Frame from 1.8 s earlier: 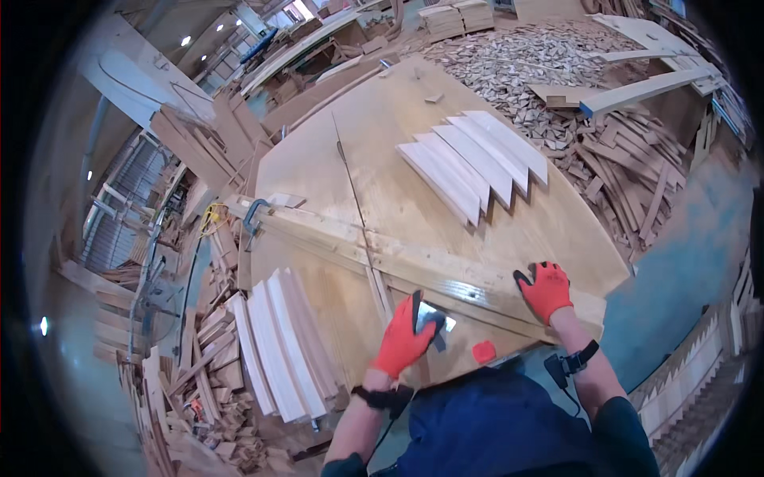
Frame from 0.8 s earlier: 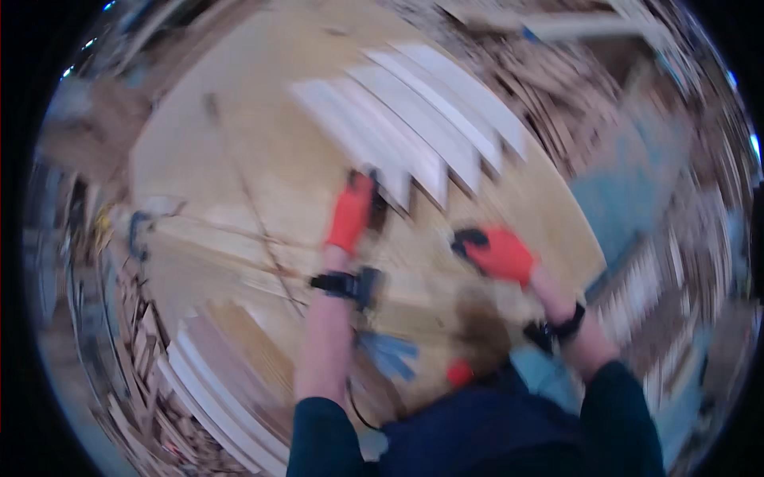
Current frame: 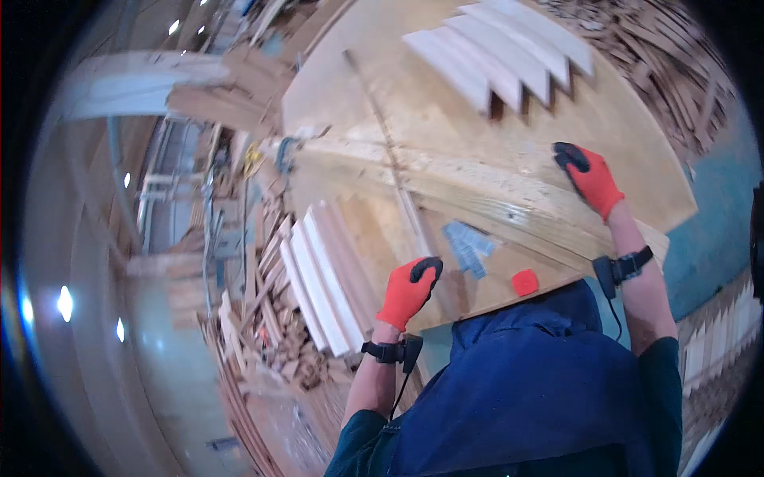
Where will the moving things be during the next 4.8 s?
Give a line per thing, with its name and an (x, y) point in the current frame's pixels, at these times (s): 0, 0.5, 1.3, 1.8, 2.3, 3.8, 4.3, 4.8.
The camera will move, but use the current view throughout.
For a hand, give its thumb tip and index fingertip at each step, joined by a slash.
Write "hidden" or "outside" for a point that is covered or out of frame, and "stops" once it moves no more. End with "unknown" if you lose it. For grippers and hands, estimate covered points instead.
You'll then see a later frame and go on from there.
left hand: (432, 268)/(435, 263) (397, 354)/(397, 349) (428, 406)/(426, 398) (331, 365)/(315, 358) (331, 316)/(331, 304) (312, 338)/(312, 330) (311, 353)/(307, 345) (339, 352)/(320, 336)
right hand: (563, 162)/(558, 147) (587, 154)/(577, 139) (517, 306)/(519, 294) (367, 291)/(384, 264) (360, 287)/(375, 275) (555, 309)/(567, 314) (522, 281)/(537, 285) (358, 326)/(371, 282)

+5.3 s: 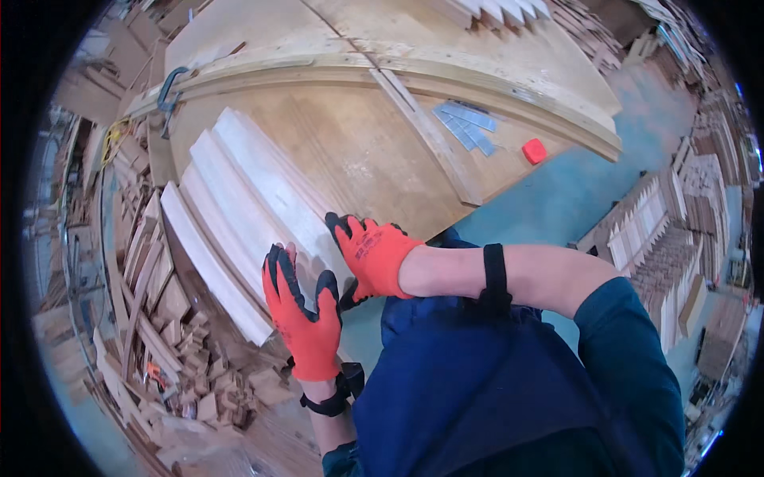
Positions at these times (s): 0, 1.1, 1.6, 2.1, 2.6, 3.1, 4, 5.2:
plywood saw sled with diagonal fence: (358, 50) (358, 50) (358, 50) (358, 50) (358, 50) (344, 39) (308, 6) outside
pale wooden plank: (277, 197) (303, 189) (296, 144) (434, 55) (426, 71) (420, 67) (382, 28) outside
left hand: (311, 290)/(281, 246) (358, 252)/(306, 238) (349, 190)/(292, 181) (393, 98)/(354, 78) (331, 113)/(298, 113) (328, 107)/(297, 107) (296, 58)/(272, 61) (277, 18)/(258, 23)
right hand: (356, 295)/(343, 226) (514, 122)/(495, 112) (520, 111)/(495, 104) (491, 58)/(479, 50) (480, 85)/(475, 60) (459, 81)/(457, 56) (403, 26)/(409, 10) outside

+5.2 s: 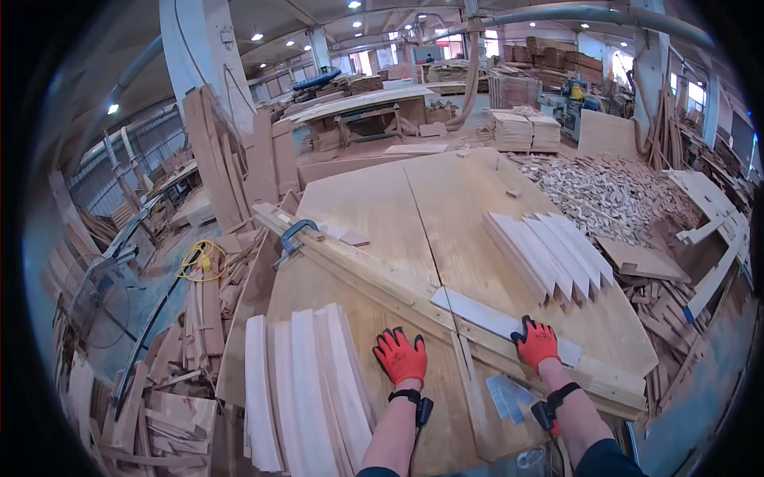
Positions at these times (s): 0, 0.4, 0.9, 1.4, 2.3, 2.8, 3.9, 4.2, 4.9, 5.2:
plywood saw sled with diagonal fence: (444, 292) (448, 304) (461, 353) (484, 423) (481, 448) (481, 448) (481, 448) (470, 436) (452, 345) (450, 334)
pale wooden plank: (505, 324) (508, 336) (520, 384) (545, 435) outside (462, 425) (431, 410) (427, 399) (418, 332) (414, 308)
left hand: (419, 339)/(395, 330) (420, 351)/(396, 341) (426, 398)/(399, 387) (476, 422)/(447, 405) (518, 476)/(511, 453) (460, 451)/(447, 430) (429, 425)/(415, 409) (422, 411)/(407, 394) unknown
right hand: (516, 340)/(527, 320) (522, 351)/(533, 331) (533, 397)/(546, 373) (565, 457)/(571, 435) outside/(582, 474) (520, 457)/(534, 429) (518, 471)/(522, 450) outside/(531, 467) (514, 398)/(518, 386) (509, 382)/(513, 371)

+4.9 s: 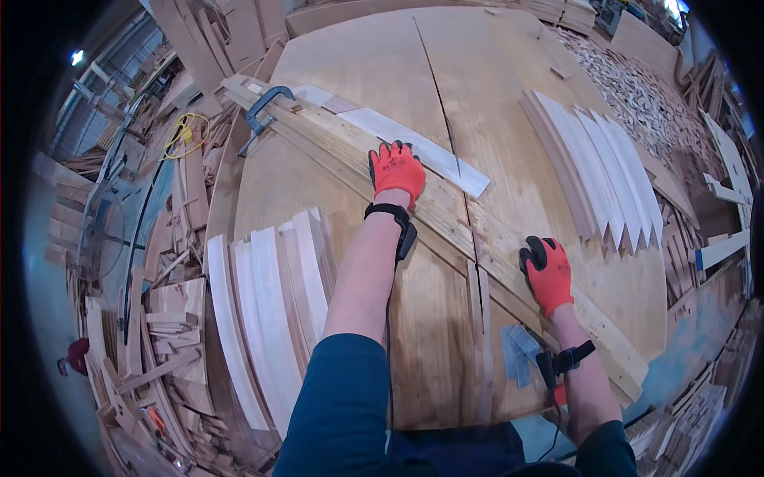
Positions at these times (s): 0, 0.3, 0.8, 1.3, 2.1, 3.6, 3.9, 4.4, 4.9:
plywood saw sled with diagonal fence: (461, 176) (458, 163) (462, 173) (465, 233) (489, 357) stops
pale wooden plank: (418, 159) (416, 134) (416, 139) (419, 185) (414, 277) (626, 294) (634, 297) (631, 305) (625, 303)
small triangular wood offcut: (474, 181) (474, 181) (474, 181) (474, 181) (500, 299) hidden hidden hidden hidden
right hand: (527, 257)/(533, 243) (523, 235)/(528, 223) (526, 247)/(532, 235) (524, 310)/(532, 296) (511, 359)/(519, 346) (625, 346)/(638, 322) (636, 356)/(646, 336) (607, 358)/(642, 314) (607, 357)/(639, 318)

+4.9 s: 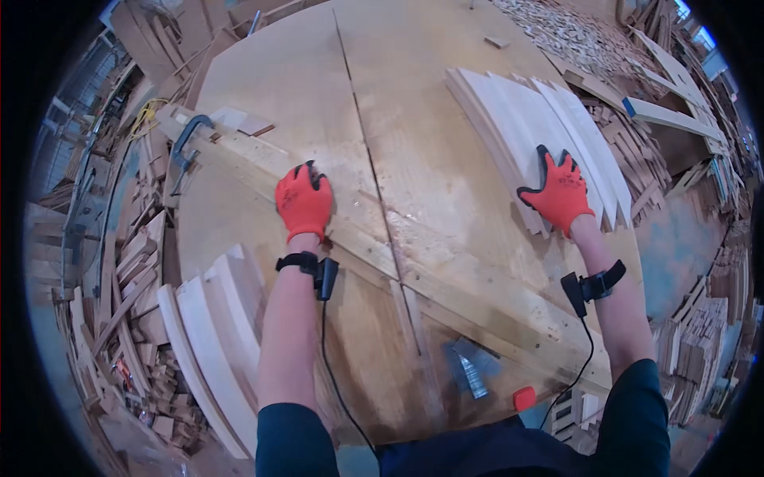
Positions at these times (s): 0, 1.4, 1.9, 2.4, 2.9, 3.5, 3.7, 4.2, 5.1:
plywood saw sled with diagonal fence: (382, 205) (382, 205) (382, 205) (382, 205) (358, 133) (352, 67) (353, 57) (347, 53) (353, 102)
pale wooden plank: hidden (315, 196) (461, 221) (446, 210) (431, 167) (416, 93) (414, 80) (409, 74) (432, 143)
left hand: (323, 176)/(313, 165) (313, 199)/(307, 182) (303, 239)/(278, 231) (300, 229)/(278, 222) (296, 185)/(276, 182) (301, 111)/(284, 111) (304, 98)/(290, 98) (302, 96)/(286, 95) (301, 164)/(281, 160)
right hand: (526, 195)/(548, 149) (358, 293)/(370, 219) (475, 252)/(476, 226) (451, 228)/(456, 204) (435, 180)/(439, 160) (421, 102)/(423, 88) (418, 89)/(420, 76) (409, 83)/(412, 70) (422, 154)/(433, 137)

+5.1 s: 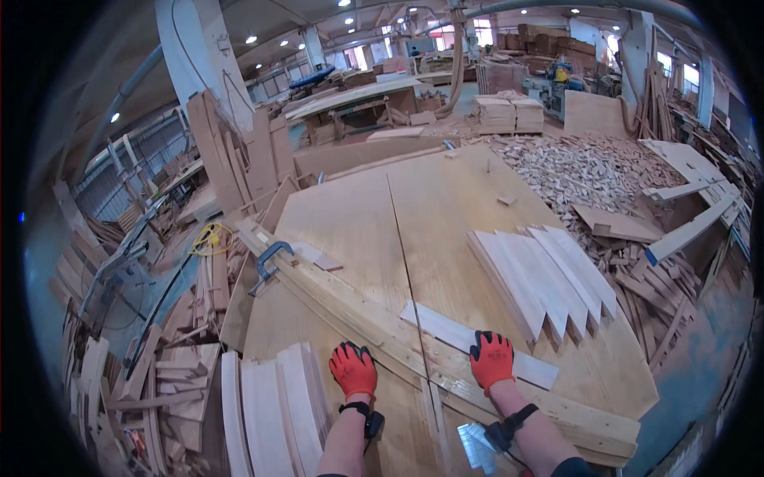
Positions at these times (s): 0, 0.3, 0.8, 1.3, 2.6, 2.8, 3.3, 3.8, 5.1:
plywood saw sled with diagonal fence: (415, 312) (430, 373) (430, 373) (430, 373) (430, 373) (430, 373) (430, 373) (421, 372) (420, 366)
pale wooden plank: (480, 343) (487, 374) (497, 387) (503, 406) (387, 347) (385, 344) (385, 338) (387, 334) (388, 329)
small triangular wood offcut: (408, 312) (408, 312) (426, 365) (446, 453) hidden hidden hidden hidden hidden
left hand: (365, 354)/(347, 346) (371, 387)/(351, 377) (409, 383)/(388, 368) (452, 465)/(459, 445) (390, 365)/(382, 347) (384, 359)/(380, 344) (375, 345)/(369, 330) (384, 344)/(375, 330) (388, 340)/(379, 327)
right hand: (471, 353)/(481, 337) (493, 376)/(508, 366) (501, 424)/(509, 399) (518, 452)/(534, 425) (431, 382)/(423, 368) (431, 381)/(428, 363) (484, 428)/(490, 407) (493, 425)/(498, 408) (506, 418)/(508, 404)

